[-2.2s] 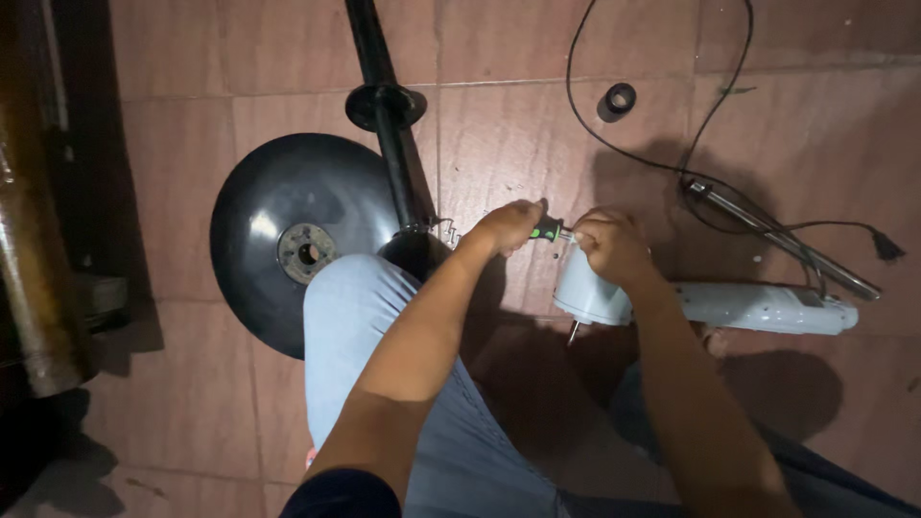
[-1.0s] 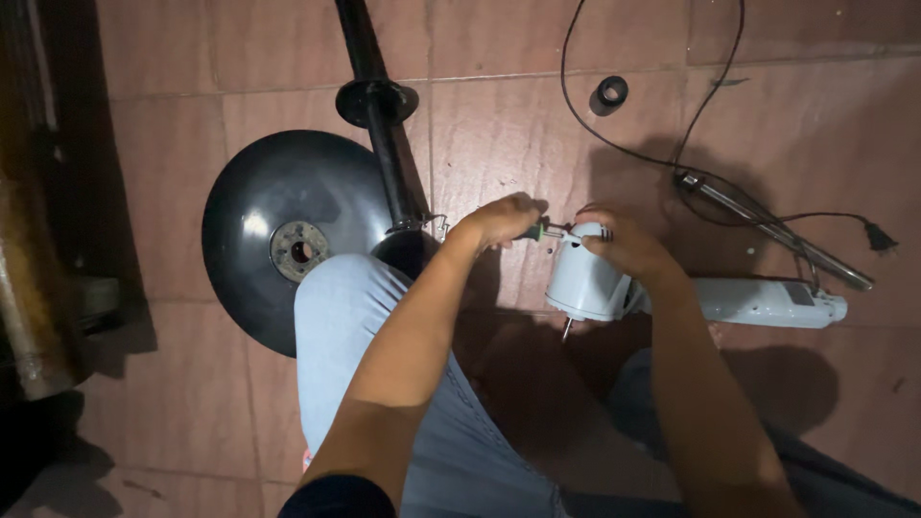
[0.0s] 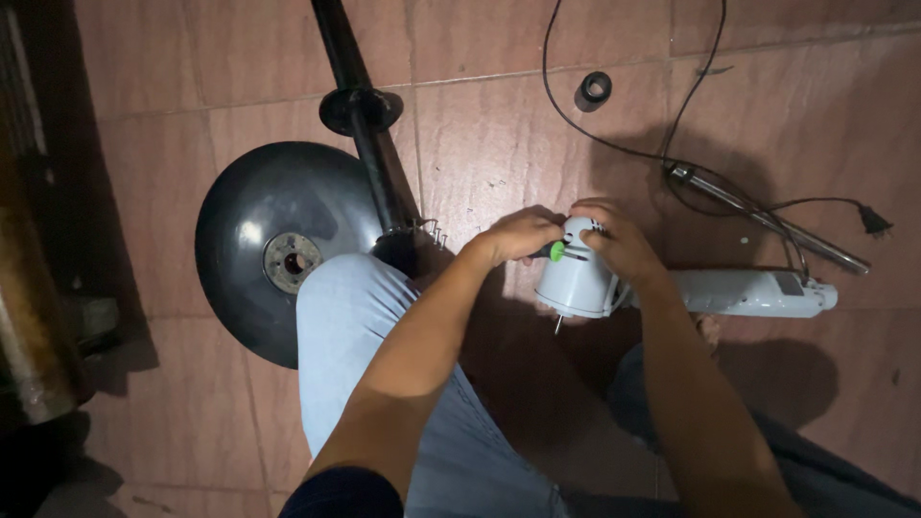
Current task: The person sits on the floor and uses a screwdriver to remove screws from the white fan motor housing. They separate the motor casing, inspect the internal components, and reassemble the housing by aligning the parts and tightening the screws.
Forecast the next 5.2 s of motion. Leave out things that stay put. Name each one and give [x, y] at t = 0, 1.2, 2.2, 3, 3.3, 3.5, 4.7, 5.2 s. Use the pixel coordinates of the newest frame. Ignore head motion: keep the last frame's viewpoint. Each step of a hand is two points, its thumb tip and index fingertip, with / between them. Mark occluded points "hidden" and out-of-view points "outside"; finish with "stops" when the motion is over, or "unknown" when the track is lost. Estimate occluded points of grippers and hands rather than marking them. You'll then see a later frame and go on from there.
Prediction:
green and black screwdriver: [555, 252] [538, 223] [538, 225] [536, 225] [531, 229] [533, 229] [531, 232] [535, 223]
left hand: [563, 233]/[565, 230] [537, 234]/[536, 214] [539, 233]/[537, 222] [532, 223]/[539, 205] [526, 197]/[528, 215] [532, 195]/[525, 215] [522, 200]/[525, 222] [532, 209]/[530, 217]
right hand: [586, 237]/[574, 215] [562, 243]/[567, 232] stops

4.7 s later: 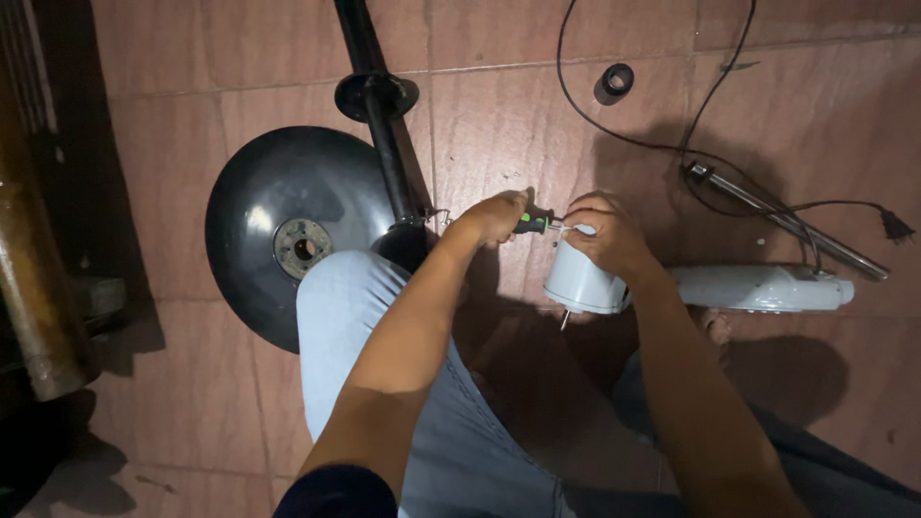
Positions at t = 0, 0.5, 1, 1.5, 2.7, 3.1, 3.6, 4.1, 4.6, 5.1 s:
green and black screwdriver: [535, 223] [539, 214] [539, 214] [538, 218] [536, 217] [536, 211] [536, 211] [526, 203] [495, 183] [486, 191]
white fan motor housing with control column: [587, 273] [585, 273] [586, 270] [587, 272] [584, 271] [585, 269] [585, 268] [581, 267] [563, 265] [563, 265]
small white plastic knob pin: [578, 229] [579, 225] [577, 225] [579, 227] [577, 225] [578, 223] [576, 221] [567, 221] [526, 187] [527, 181]
left hand: [527, 191]/[529, 214] [537, 201]/[534, 209] [534, 183]/[527, 199] [527, 190]/[526, 202] [533, 182]/[522, 184] [525, 190]/[529, 195] [530, 198]/[524, 192] [522, 175]/[524, 192] [472, 158]/[488, 180] [458, 176]/[480, 189]
right hand: [566, 235]/[568, 225] [566, 233]/[569, 224] [566, 233]/[567, 223] [565, 235]/[567, 225] [564, 232]/[566, 221] [565, 232]/[567, 221] [563, 230]/[565, 218] [556, 229]/[558, 214] [526, 193]/[523, 179] [531, 185]/[526, 177]

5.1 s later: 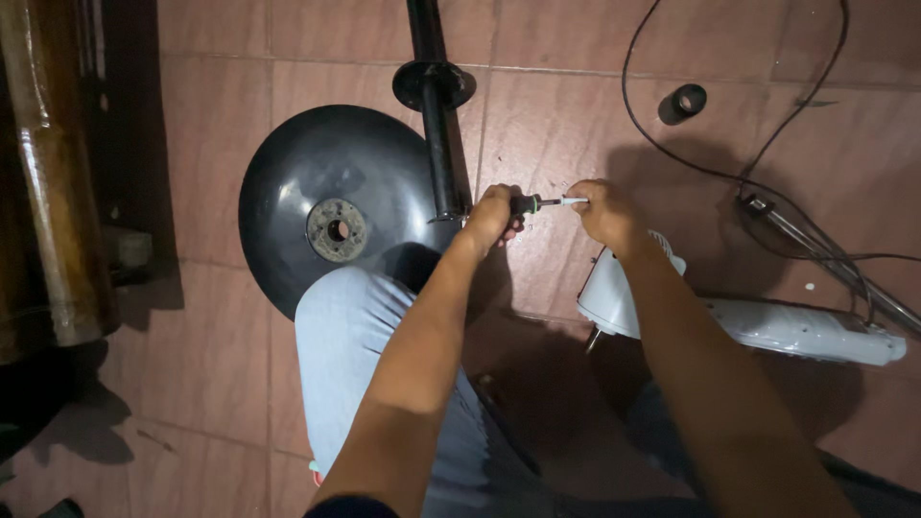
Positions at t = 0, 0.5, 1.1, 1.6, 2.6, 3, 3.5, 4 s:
green and black screwdriver: [528, 204] [533, 190] [545, 205] [532, 176] [526, 216] [524, 233] stops
white fan motor housing with control column: [616, 295] [616, 295] [616, 295] [616, 295] [616, 295] [616, 295] [619, 301] [634, 302]
small white plastic knob pin: [574, 200] [572, 193] [572, 181] [584, 178] [585, 169] [578, 206] stops
left hand: [504, 186]/[523, 201] [527, 196]/[517, 180] [558, 225]/[532, 203] [546, 193]/[547, 189] [567, 160]/[571, 158] [558, 207]/[559, 208] [629, 312]/[605, 275] [632, 324]/[616, 244]
right hand: [576, 204]/[572, 196] [574, 198]/[571, 188] [583, 185]/[579, 174] [596, 181]/[596, 176] [602, 172]/[603, 164] [668, 247]/[662, 225] [629, 327]/[637, 286] [651, 269]/[647, 246]

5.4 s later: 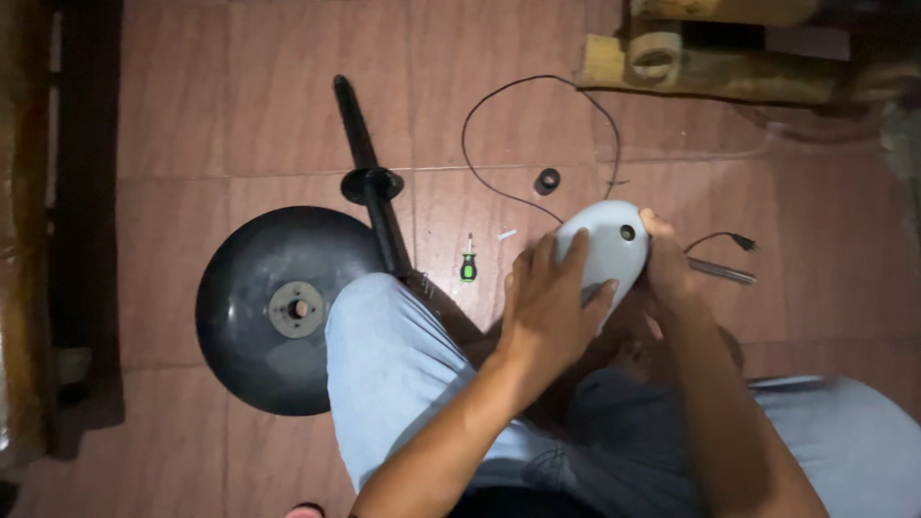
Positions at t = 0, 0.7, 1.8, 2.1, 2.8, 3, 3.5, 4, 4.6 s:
white fan motor housing with control column: [602, 256] [581, 254] [523, 296] [502, 313] [475, 362] [475, 359] [534, 308] [588, 281] [582, 257]
left hand: [612, 288]/[582, 231] [583, 274]/[553, 228] [479, 259]/[518, 258] [464, 257]/[509, 240] [430, 258]/[498, 220] [428, 257]/[487, 241] [445, 262]/[501, 260] [544, 293]/[532, 260] [557, 240]/[535, 249]
right hand: [647, 210]/[612, 221] [615, 210]/[586, 219] [536, 327]/[564, 252] [519, 360]/[540, 281] [505, 411]/[526, 320] [502, 407]/[524, 317] [615, 278]/[611, 222] [647, 229]/[621, 238] [618, 236]/[602, 238]

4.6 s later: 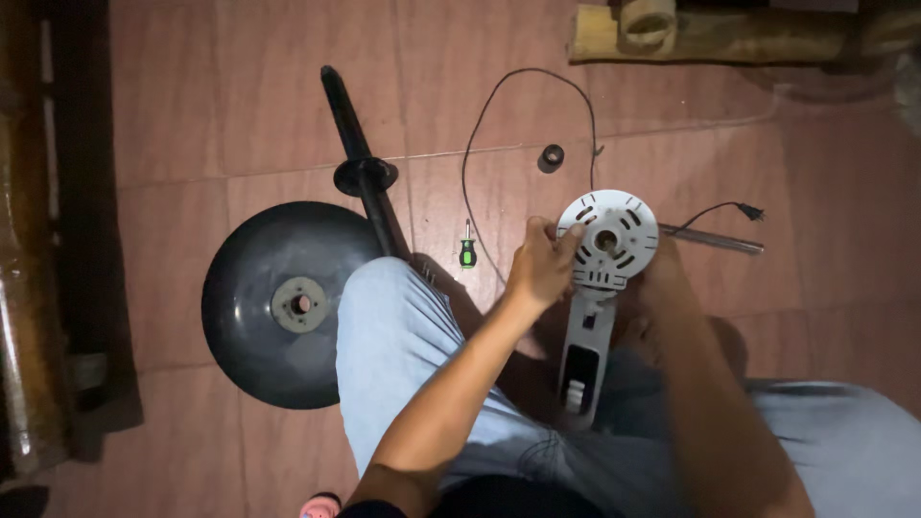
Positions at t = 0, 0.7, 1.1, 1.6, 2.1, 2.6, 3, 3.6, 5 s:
white fan motor housing with control column: [606, 245] [581, 251] [581, 253] [580, 254] [577, 249] [574, 248] [569, 245] [569, 244] [571, 259]
left hand: [580, 227]/[555, 236] [563, 236]/[547, 241] [561, 240]/[544, 243] [563, 242]/[548, 242] [559, 237]/[542, 230] [544, 235]/[543, 226] [546, 236]/[541, 224] [554, 235]/[541, 223] [565, 238]/[566, 217]
right hand: [640, 225]/[622, 227] [597, 250]/[581, 249] [598, 254]/[586, 259] [611, 260]/[600, 261] [607, 257]/[608, 251] [611, 253]/[605, 249] [605, 246]/[601, 244] [598, 243]/[598, 247] [590, 238]/[588, 229]

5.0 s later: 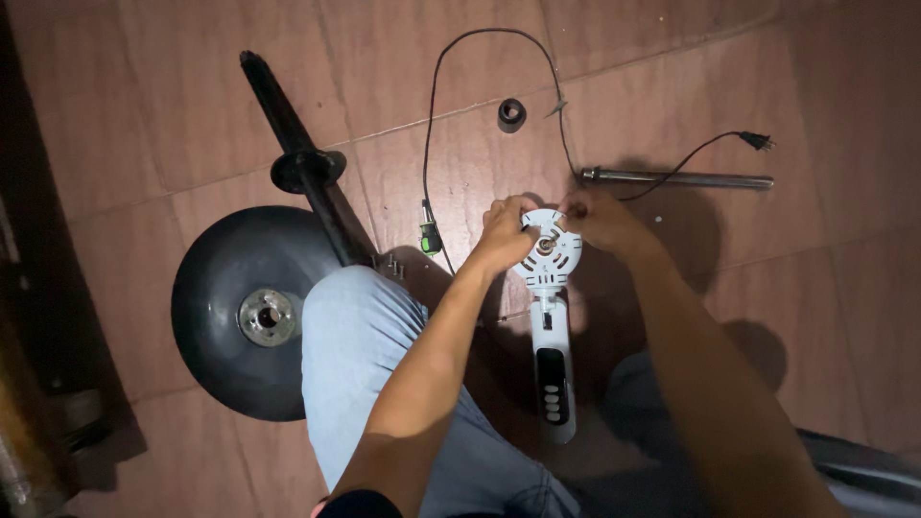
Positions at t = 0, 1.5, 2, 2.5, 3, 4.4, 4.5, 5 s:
left hand: [536, 232]/[534, 208] [544, 228]/[538, 209] [552, 233]/[543, 205] [556, 226]/[535, 206] [550, 225]/[537, 199] stops
right hand: [563, 225]/[561, 216] [553, 216]/[550, 219] [561, 215]/[564, 216] [563, 220]/[566, 219] [562, 205]/[562, 212] [562, 202]/[560, 209] [562, 203]/[559, 212] [568, 211]/[558, 214]

